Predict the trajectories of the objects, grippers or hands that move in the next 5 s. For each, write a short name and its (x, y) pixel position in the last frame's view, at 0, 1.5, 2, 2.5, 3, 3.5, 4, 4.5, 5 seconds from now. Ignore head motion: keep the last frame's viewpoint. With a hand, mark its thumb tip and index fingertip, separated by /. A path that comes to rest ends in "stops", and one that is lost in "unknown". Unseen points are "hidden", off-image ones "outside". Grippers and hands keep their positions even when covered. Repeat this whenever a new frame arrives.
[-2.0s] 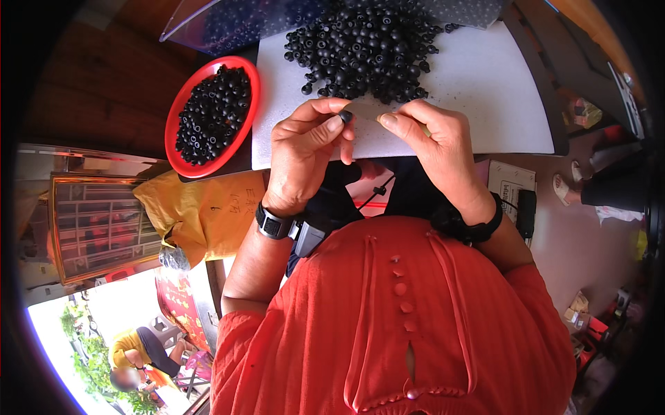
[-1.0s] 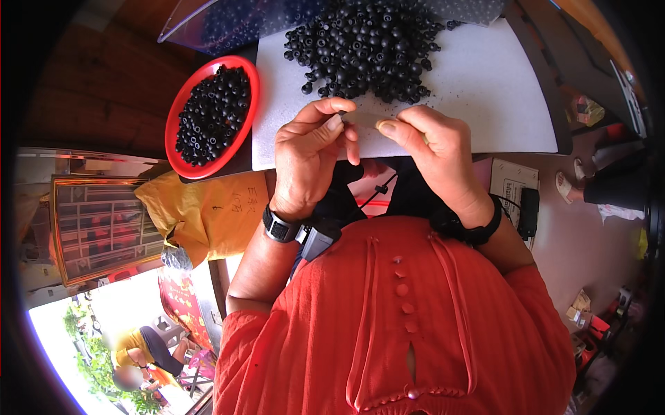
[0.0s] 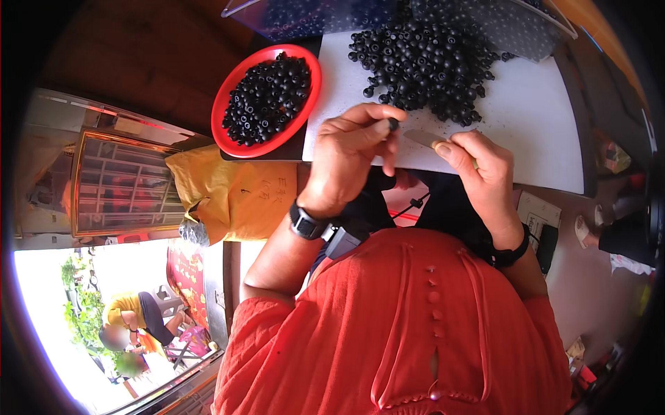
small knife: (426, 139) (433, 129) (430, 129) (427, 126) (426, 128) (424, 128) (427, 126) (435, 130) (459, 119)
black plastic bead: hidden (370, 117) (372, 115) (392, 121) (399, 123) (400, 126) (400, 121) hidden hidden
left hand: (383, 120)/(400, 113) (358, 123)/(364, 110) (366, 116)/(370, 111) (388, 122)/(398, 114) (392, 122)/(408, 109) (393, 122)/(411, 112) (393, 119)/(409, 109) (295, 103)/(300, 85) (391, 112)/(384, 101)
right hand: (440, 144)/(450, 147) (450, 138)/(453, 139) (446, 136)/(453, 139) (444, 134)/(451, 141) (441, 135)/(450, 141) (438, 137)/(449, 141) (441, 134)/(450, 139) (449, 136)/(456, 141) (475, 132)/(473, 133)

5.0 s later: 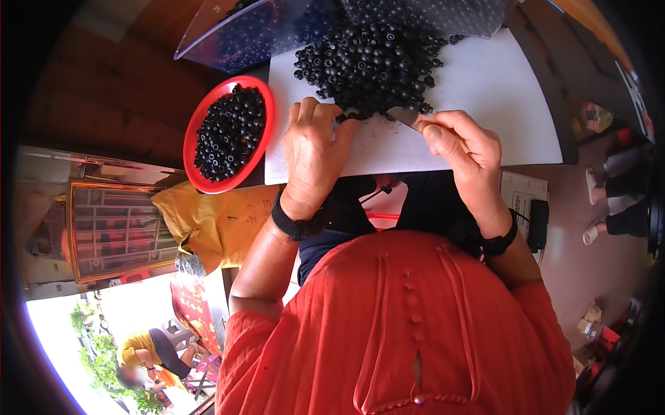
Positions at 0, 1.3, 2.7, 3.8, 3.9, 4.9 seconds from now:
small knife: (407, 117) (382, 127) (381, 129) (392, 117) (392, 117) (386, 120)
black plastic bead: hidden hidden hidden (353, 115) (353, 115) (338, 126)
left hand: (346, 123)/(336, 113) (347, 135)/(353, 120) (347, 134)/(363, 117) (338, 125)/(334, 115) (346, 124)/(342, 115) (338, 130)/(337, 119)
right hand: (424, 127)/(425, 128) (399, 129)/(410, 130) (394, 132)/(409, 135) (408, 122)/(414, 123) (408, 123)/(414, 123) (403, 123)/(413, 126)

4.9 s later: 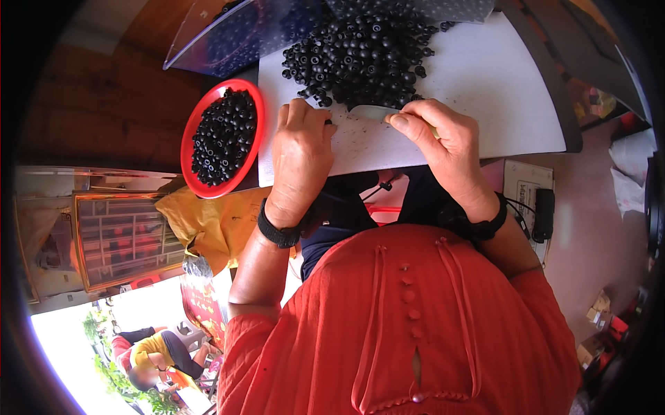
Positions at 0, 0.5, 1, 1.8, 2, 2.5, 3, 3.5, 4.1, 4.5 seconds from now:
small knife: (376, 114) (376, 116) (369, 121) (369, 122) (369, 123) (367, 125) (380, 119) (381, 123) (374, 120) (374, 119)
black plastic bead: (328, 122) (332, 122) (341, 128) (340, 128) (341, 129) (336, 128) hidden hidden hidden hidden
left hand: (329, 127)/(327, 116) (324, 125)/(335, 116) (329, 130)/(344, 111) (336, 131)/(348, 110) (336, 131)/(348, 111) (329, 132)/(342, 116) (272, 128)/(270, 111) (324, 120)/(319, 96) (315, 117)/(311, 106) (315, 128)/(317, 117)
right hand: (393, 117)/(405, 119) (392, 119)/(405, 124) (386, 123)/(400, 130) (384, 125)/(401, 132) (384, 125)/(401, 133) (384, 131)/(397, 131) (395, 121)/(400, 124) (397, 124)/(401, 126) (393, 125)/(400, 124) (390, 125)/(400, 125)

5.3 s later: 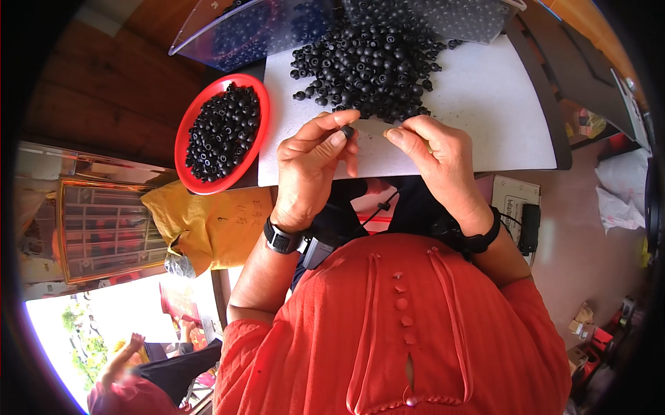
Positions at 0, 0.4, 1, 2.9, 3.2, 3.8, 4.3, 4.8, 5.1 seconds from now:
small knife: (376, 129) (375, 130) (373, 133) (406, 141) (433, 132) (408, 143) (368, 133) stops
black plastic bead: hidden hidden hidden hidden (325, 100) (315, 119) (340, 133) stops
left hand: (339, 133)/(352, 113) (340, 135)/(357, 116) (338, 137)/(355, 120) (322, 113)/(321, 96) (321, 104)/(319, 94) (316, 124)/(313, 115) (337, 140)/(341, 125) (343, 138)/(352, 115) (341, 137)/(352, 117)
right hand: (392, 132)/(404, 139) (391, 134)/(404, 140) (388, 138)/(406, 142) (421, 141)/(437, 141) (449, 136)/(461, 137) (426, 144)/(440, 145) (385, 131)/(396, 136) stops

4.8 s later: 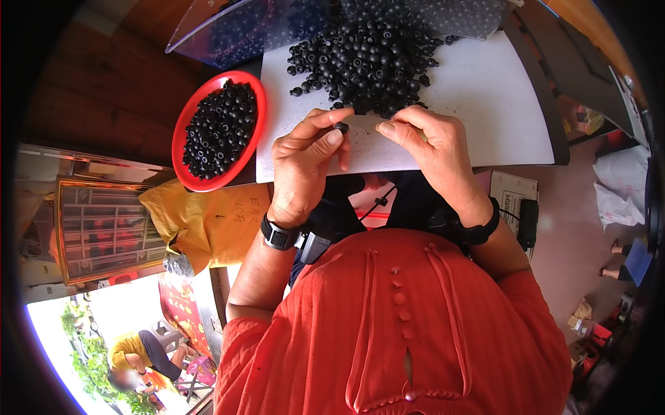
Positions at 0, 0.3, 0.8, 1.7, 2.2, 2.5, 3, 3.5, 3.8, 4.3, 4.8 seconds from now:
black plastic bead: (296, 91) (296, 91) (296, 91) (296, 91) (296, 91) (296, 91) (296, 91) (296, 91) (296, 91) (296, 91) (305, 107)
left hand: (340, 133)/(349, 111) (337, 133)/(349, 112) (335, 134)/(348, 118) (333, 132)/(349, 116) (335, 134)/(350, 121) (333, 134)/(348, 124) (334, 135)/(349, 125) (333, 132)/(350, 119) (340, 136)/(355, 123) (236, 132)/(234, 113) (294, 112)/(297, 101)
right hand: (384, 124)/(395, 132) (382, 126)/(395, 134) (378, 131)/(395, 135) (385, 131)/(395, 129) (382, 134)/(395, 129) (380, 136)/(396, 130) (380, 138)/(396, 132) (385, 131)/(398, 126) (388, 124)/(400, 121) (394, 125)/(402, 122) (389, 129)/(401, 125)

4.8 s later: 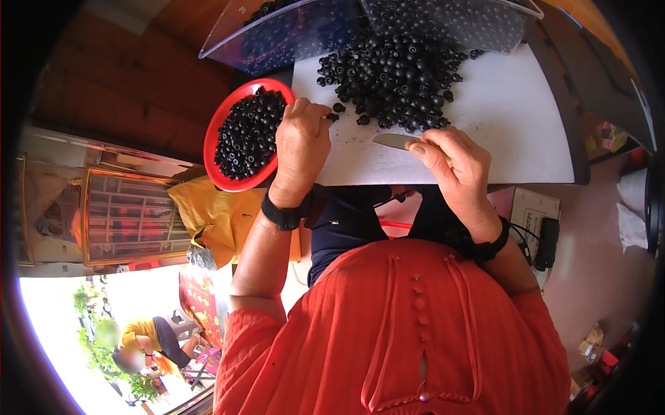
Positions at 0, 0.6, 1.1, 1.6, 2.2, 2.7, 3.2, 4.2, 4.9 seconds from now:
small knife: (397, 141) (395, 141) (392, 143) (393, 143) (393, 143) (403, 139) (388, 140) (385, 143) (389, 154)
black plastic bead: (332, 117) (344, 137) (341, 134) (341, 130) (349, 132) (355, 139) (360, 139) (360, 147) (367, 143)
left hand: (323, 122)/(326, 111) (342, 146)/(346, 134) (333, 133)/(334, 128) (335, 132)/(337, 123) (346, 138)/(352, 127) (348, 140)/(360, 127) (353, 141)/(369, 124) (352, 145)/(369, 132) (358, 145)/(373, 132)
right hand: (412, 143)/(423, 139) (410, 144)/(421, 141) (409, 145)/(419, 142) (410, 146)/(422, 144) (408, 145)/(419, 143) (420, 141)/(437, 143) (404, 142)/(420, 153) (398, 148)/(420, 154) (404, 151)/(418, 153)

